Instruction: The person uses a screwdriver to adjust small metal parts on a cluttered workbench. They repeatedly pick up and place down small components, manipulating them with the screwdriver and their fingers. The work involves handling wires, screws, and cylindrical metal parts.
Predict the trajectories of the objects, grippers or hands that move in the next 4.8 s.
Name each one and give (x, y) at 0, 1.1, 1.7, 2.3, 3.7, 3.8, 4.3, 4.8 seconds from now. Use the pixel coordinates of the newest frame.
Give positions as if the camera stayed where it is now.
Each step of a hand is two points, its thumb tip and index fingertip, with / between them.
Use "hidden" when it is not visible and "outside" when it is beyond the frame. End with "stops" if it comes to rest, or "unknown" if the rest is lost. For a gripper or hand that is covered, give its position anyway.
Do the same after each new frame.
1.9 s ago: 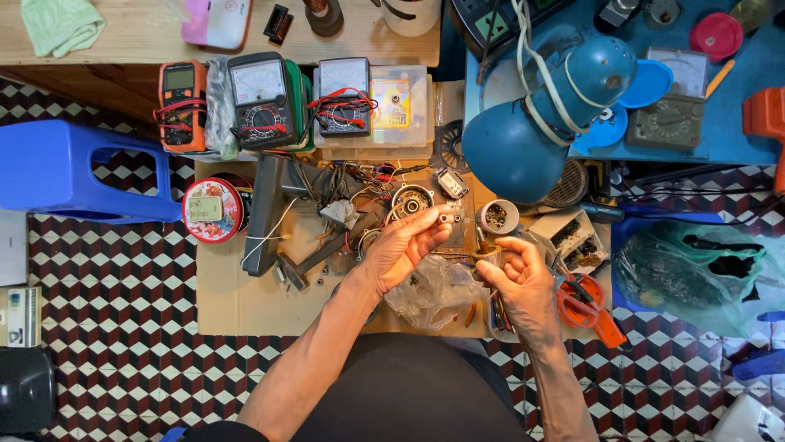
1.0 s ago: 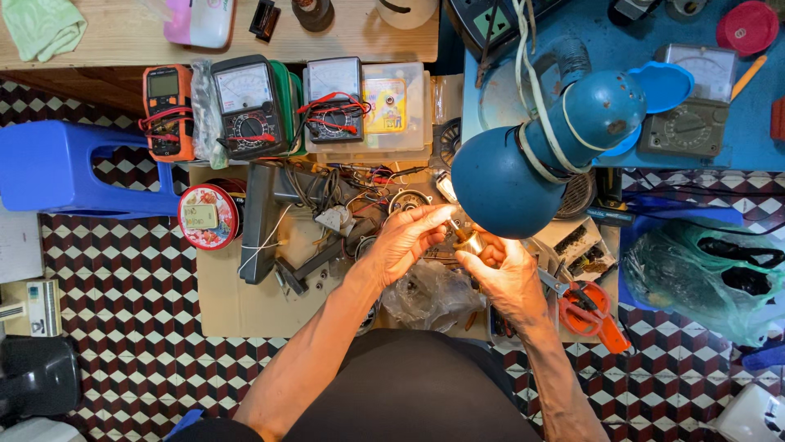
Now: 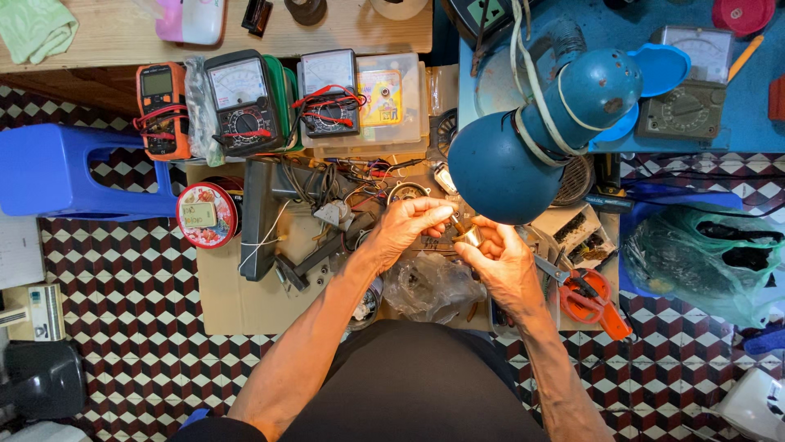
metal motor rotor with long shaft: (467, 233) (464, 235) (465, 236) (464, 236) (505, 241) (518, 237) (515, 230) (480, 232)
left hand: (445, 213)/(453, 211) (450, 225)/(454, 217) (452, 227)/(456, 219) (452, 226)/(455, 218) (440, 222)/(445, 210) (438, 219)/(445, 210) (426, 215)/(439, 211) (448, 229)/(460, 226)
right hand: (459, 246)/(477, 217) (458, 251)/(470, 222) (459, 253)/(471, 225) (458, 252)/(470, 225) (507, 244)/(513, 221) (531, 237)/(530, 218) (527, 241)/(529, 220) (491, 243)/(495, 228)

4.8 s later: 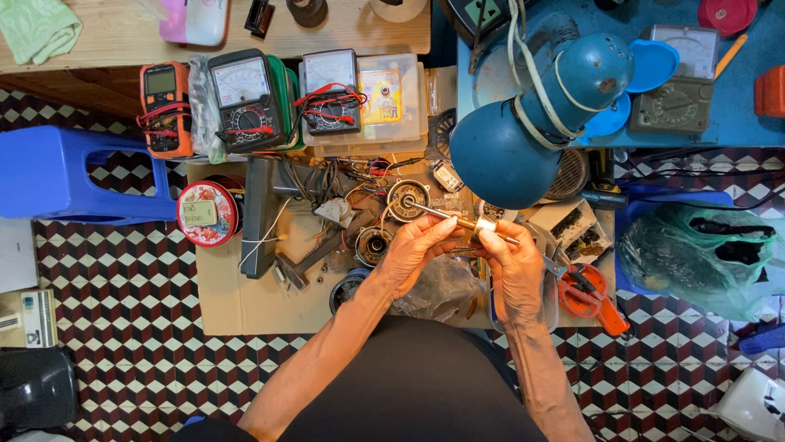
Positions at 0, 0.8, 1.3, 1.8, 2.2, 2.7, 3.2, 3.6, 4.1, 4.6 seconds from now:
metal motor rotor with long shaft: (478, 227) (476, 227) (477, 226) (472, 228) (474, 227) (471, 223) (470, 221) (462, 217) (446, 245) (455, 244)
small metal bushing: (453, 219) (453, 217) (453, 217) (458, 211) (463, 210) (459, 204) (459, 203) (460, 216) (462, 231) (472, 232)
left hand: (447, 223)/(459, 221) (446, 222)/(457, 218) (447, 222)/(456, 217) (452, 217)/(462, 214) (455, 218)/(468, 211) (452, 210)/(466, 207) (452, 210)/(463, 204) (469, 229)/(471, 213) (451, 262)/(450, 231) (458, 263)/(459, 231)
right hand: (490, 237)/(494, 223) (489, 236)/(487, 223) (489, 236)/(488, 222) (491, 234)/(475, 225) (495, 233)/(474, 227) (492, 228)/(467, 223) (493, 227)/(468, 222) (487, 228)/(456, 226) (469, 233)/(462, 229) (477, 234)/(465, 232)

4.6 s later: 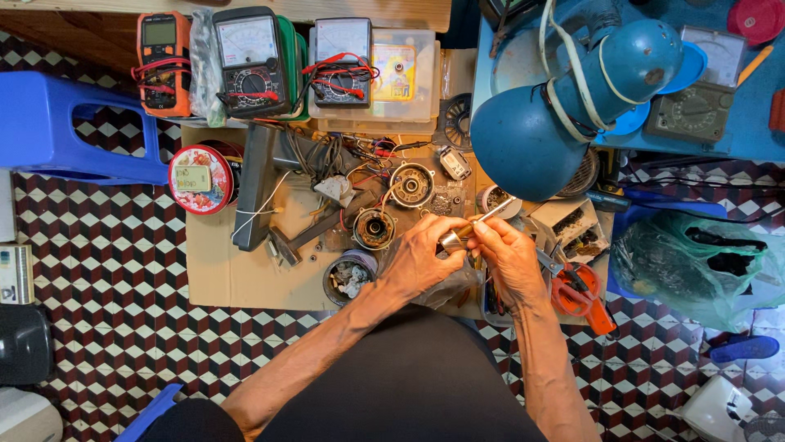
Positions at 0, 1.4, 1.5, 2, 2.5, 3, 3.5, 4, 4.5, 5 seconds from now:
metal motor rotor with long shaft: (459, 235) (460, 236) (461, 236) (461, 236) (461, 236) (447, 238) (355, 280) (267, 330) (259, 317) (392, 277)
left hand: (460, 253)/(464, 221) (465, 253)/(464, 223) (464, 252)/(462, 223) (464, 253)/(461, 227) (464, 254)/(461, 227) (454, 254)/(450, 227) (362, 293)/(354, 270) (278, 332)/(270, 322) (267, 319)/(263, 304) (395, 299)/(397, 260)
right hand: (481, 226)/(468, 223) (485, 227)/(471, 223) (485, 227)/(471, 223) (483, 227)/(471, 223) (482, 228)/(470, 224) (473, 228)/(464, 225) (420, 204)/(416, 204) (299, 239)/(295, 236) (336, 221)/(341, 215) (433, 303)/(412, 283)

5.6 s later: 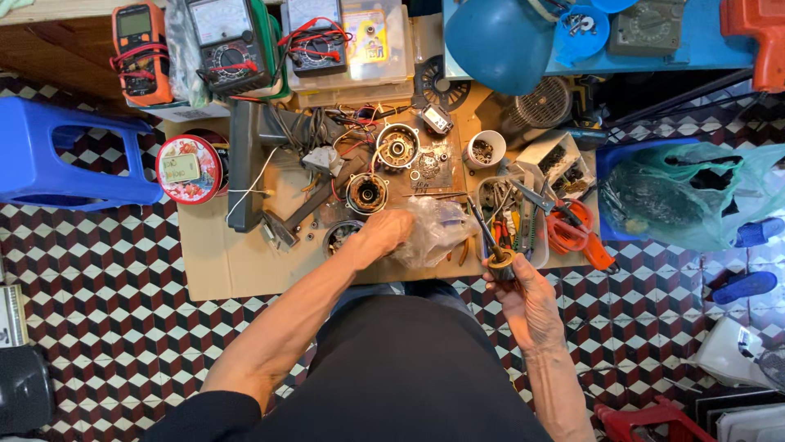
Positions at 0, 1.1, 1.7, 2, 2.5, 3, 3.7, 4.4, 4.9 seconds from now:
metal motor rotor with long shaft: (498, 257) (531, 278) (514, 252) (507, 241) (487, 204) (484, 193) (485, 191) (471, 188) (463, 182)
small metal bushing: hidden hidden hidden hidden (419, 143) (428, 141) (431, 135) (444, 158) (449, 167)
left hand: (407, 230)/(408, 229) (393, 249)/(403, 236) (401, 233)/(410, 221) (396, 223)/(400, 222) (404, 142)/(421, 138) (415, 143)/(425, 133) (422, 138)/(434, 127) (437, 156)/(443, 158) (440, 171)/(450, 169)
right hand: (524, 259)/(499, 255) (555, 284)/(531, 277) (540, 255)/(515, 251) (528, 248)/(511, 239) (501, 212)/(497, 201) (495, 199)/(494, 188) (495, 196)/(494, 187) (481, 188)/(477, 179) (475, 183)/(468, 175)

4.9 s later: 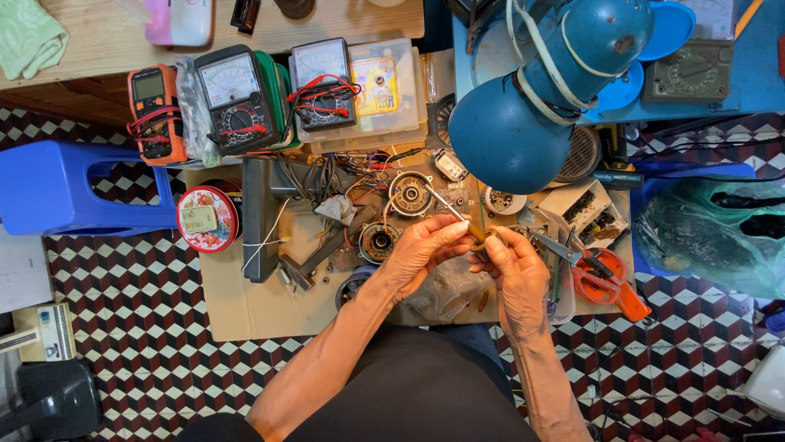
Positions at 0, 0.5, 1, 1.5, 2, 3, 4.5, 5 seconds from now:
metal motor rotor with long shaft: (482, 237) (479, 237) (479, 238) (480, 239) (480, 239) (472, 234) (523, 318) (530, 322)
left hand: (456, 227)/(467, 221) (456, 226)/(469, 226) (456, 226)/(468, 224) (456, 227)/(469, 225) (457, 226)/(470, 226) (447, 219)/(456, 216) (413, 267)/(418, 263) (428, 261)/(429, 262)
right hand: (495, 241)/(488, 227) (493, 242)/(486, 228) (493, 244)/(486, 230) (494, 244)/(487, 231) (493, 245)/(486, 232) (490, 234)/(478, 229) (544, 324)/(528, 317) (554, 327)/(535, 320)

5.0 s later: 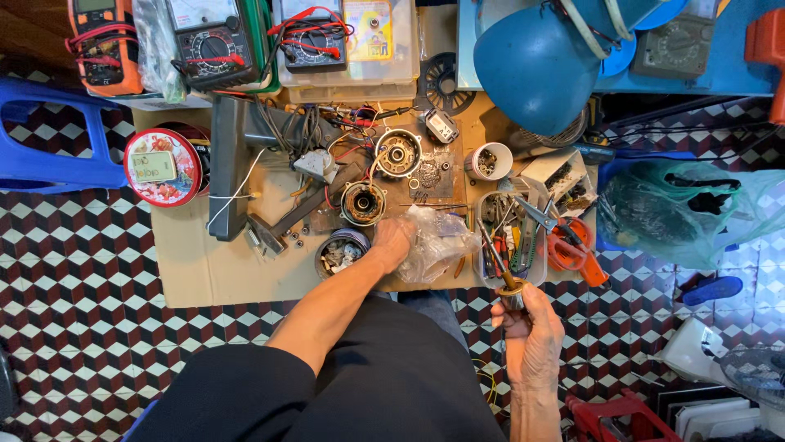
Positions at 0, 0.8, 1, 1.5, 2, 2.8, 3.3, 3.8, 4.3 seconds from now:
metal motor rotor with long shaft: (510, 285) (500, 245) (502, 233) (492, 205) (486, 202) (483, 192) (467, 190) stops
small metal bushing: hidden hidden (413, 180) (433, 141) (445, 154) (434, 141) (450, 168) (450, 173) (443, 172)
left hand: (407, 229)/(408, 231) (388, 227)/(390, 227) (400, 190)/(404, 181) (412, 141)/(428, 135) (431, 156)/(443, 146) (422, 138)/(434, 142) (444, 168)/(455, 172) (443, 174)/(455, 178) (436, 173)/(447, 178)
right hand: (534, 289)/(514, 284) (524, 250)/(507, 245) (523, 238)/(509, 231) (508, 206)/(496, 200) (498, 208)/(494, 193) (481, 204)/(490, 181) (482, 191)/(473, 185) (479, 193)/(472, 183) (467, 195)/(469, 179)

